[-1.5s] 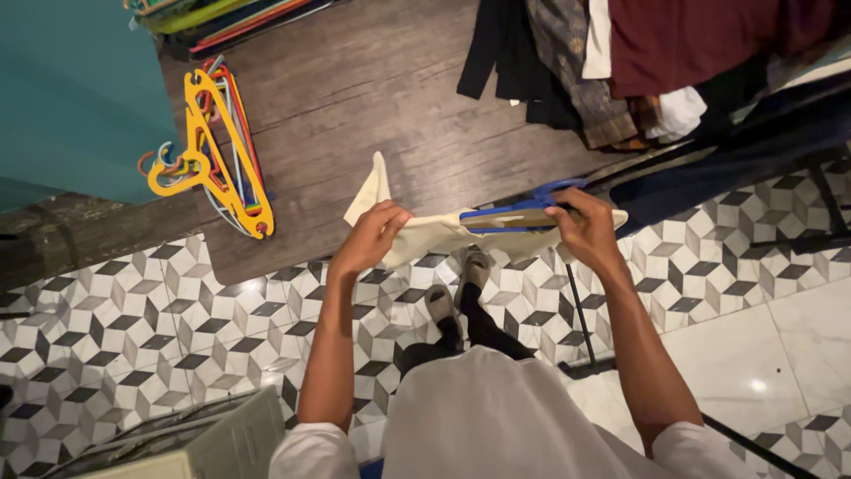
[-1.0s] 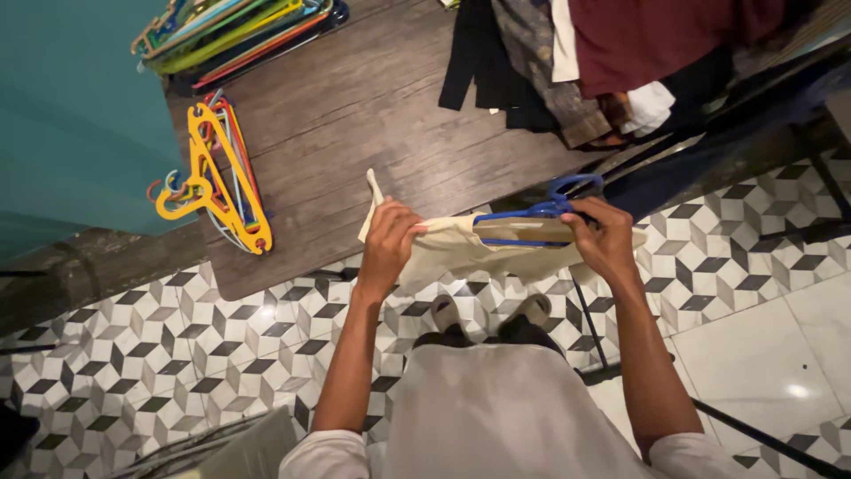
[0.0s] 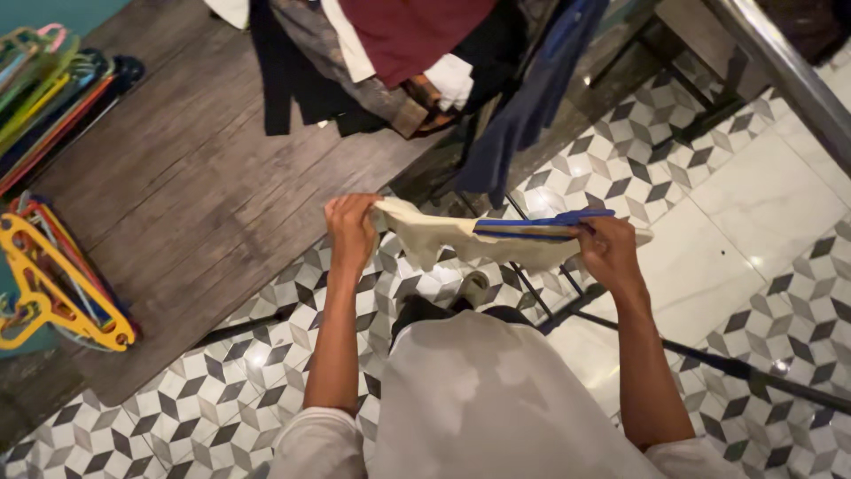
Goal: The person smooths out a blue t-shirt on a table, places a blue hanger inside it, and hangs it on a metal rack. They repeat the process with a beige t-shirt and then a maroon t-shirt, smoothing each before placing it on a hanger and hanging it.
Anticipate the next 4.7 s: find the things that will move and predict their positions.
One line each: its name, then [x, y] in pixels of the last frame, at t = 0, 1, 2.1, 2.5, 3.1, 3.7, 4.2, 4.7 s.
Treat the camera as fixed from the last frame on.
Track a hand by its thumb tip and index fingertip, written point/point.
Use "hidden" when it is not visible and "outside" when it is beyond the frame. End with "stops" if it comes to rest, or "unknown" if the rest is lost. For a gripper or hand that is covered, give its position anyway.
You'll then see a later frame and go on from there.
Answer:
beige t-shirt: [485, 249] [465, 207] [447, 126] [501, 135] [560, 142] [595, 147] [609, 117] [587, 112]
blue hanger: [552, 225] [539, 213] [525, 99] [610, 48] [641, 40] [684, 2] [665, 6] outside
left hand: [370, 207]/[380, 200] [455, 210]/[461, 194] [470, 144]/[474, 130] [594, 61]/[606, 5] [673, 30]/outside [695, 10]/outside [668, 2]/outside outside
right hand: [580, 229]/[574, 223] [562, 222]/[558, 213] [490, 128]/[518, 107] [540, 115]/[560, 88] [581, 102]/[594, 77] [595, 91]/[622, 60] [608, 64]/[619, 43] [591, 46]/[602, 17]

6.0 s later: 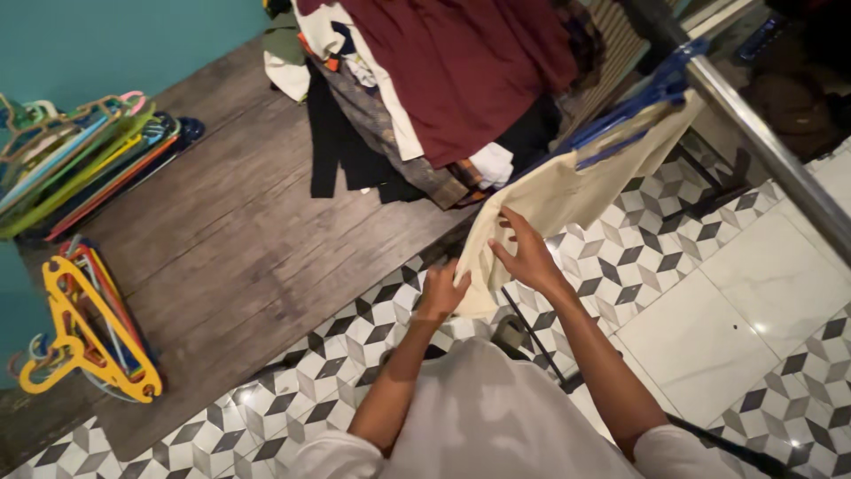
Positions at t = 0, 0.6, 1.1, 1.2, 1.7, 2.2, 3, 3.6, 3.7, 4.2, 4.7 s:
beige t-shirt: [565, 197] [560, 225] stops
maroon t-shirt: [459, 64] [459, 64] [459, 64] [459, 64] [459, 64] [459, 64] outside [395, 44] [386, 56] [357, 94] [335, 148]
left hand: [468, 275]/[461, 267] [395, 304]/[395, 300] [373, 319]/[373, 315] [368, 317]/[368, 313] [381, 310]/[382, 306] [410, 243]/[410, 241] [444, 154]/[440, 143] [363, 237]/[361, 222] [356, 251]/[354, 235] [355, 281]/[349, 272] [378, 264]/[371, 246]
right hand: [490, 242]/[502, 208] [421, 291]/[424, 273] [403, 287]/[405, 270] [402, 290]/[402, 273] [408, 273]/[411, 259] [435, 208]/[439, 196] [471, 137]/[488, 117] [460, 104]/[491, 77] [463, 109]/[493, 83] [413, 228]/[416, 228] [373, 326]/[375, 322]

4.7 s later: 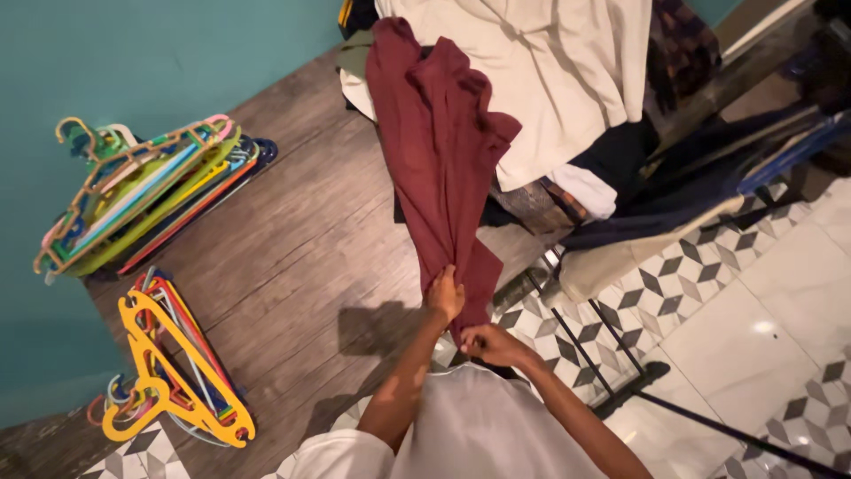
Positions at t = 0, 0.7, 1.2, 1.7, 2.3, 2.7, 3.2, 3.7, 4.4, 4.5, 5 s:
maroon t-shirt: [441, 160] [372, 289] [337, 305] [329, 330] [313, 343] [315, 351] [324, 367] [328, 367] [298, 408] [306, 417] outside
left hand: [462, 281]/[454, 262] [377, 431]/[381, 422] [415, 392]/[374, 342] [349, 326]/[358, 326] [331, 336]/[296, 330] [356, 370]/[336, 347] [379, 362]/[376, 359] [356, 327]/[350, 311] [294, 330]/[290, 327] [297, 344]/[296, 341] [409, 429]/[409, 411]
right hand: [464, 348]/[465, 344] [427, 272]/[452, 241] [404, 354]/[414, 328] [429, 317]/[428, 303] [400, 298]/[392, 270] [382, 300]/[383, 275] [358, 320]/[344, 307] [356, 312]/[350, 305] [435, 332]/[414, 328] [455, 323]/[436, 318] [455, 387]/[437, 339]

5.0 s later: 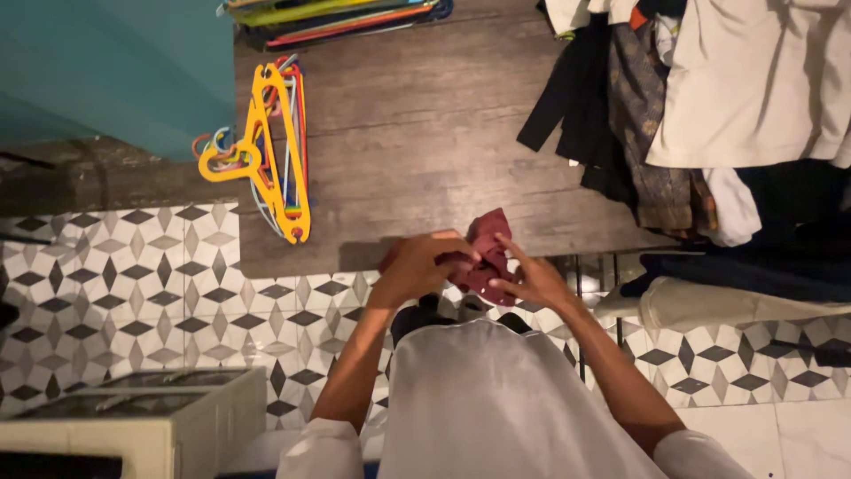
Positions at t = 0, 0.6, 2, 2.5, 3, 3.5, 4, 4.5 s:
maroon t-shirt: [481, 263] [490, 296] [433, 259] [439, 247] [445, 240] [461, 221] [465, 196] [456, 188]
left hand: [463, 272]/[473, 258] [413, 281]/[412, 275] [299, 262]/[295, 254] [291, 236]/[284, 216] [309, 177]/[306, 176] [337, 182]/[335, 183] [366, 93]/[356, 96] [357, 126]/[351, 122]
right hand: [495, 283]/[500, 239] [570, 288]/[575, 285] [594, 257]/[599, 256] [620, 225]/[618, 234] [611, 217]/[614, 222] [621, 184]/[625, 185] [566, 85]/[579, 92] [570, 109]/[574, 100]

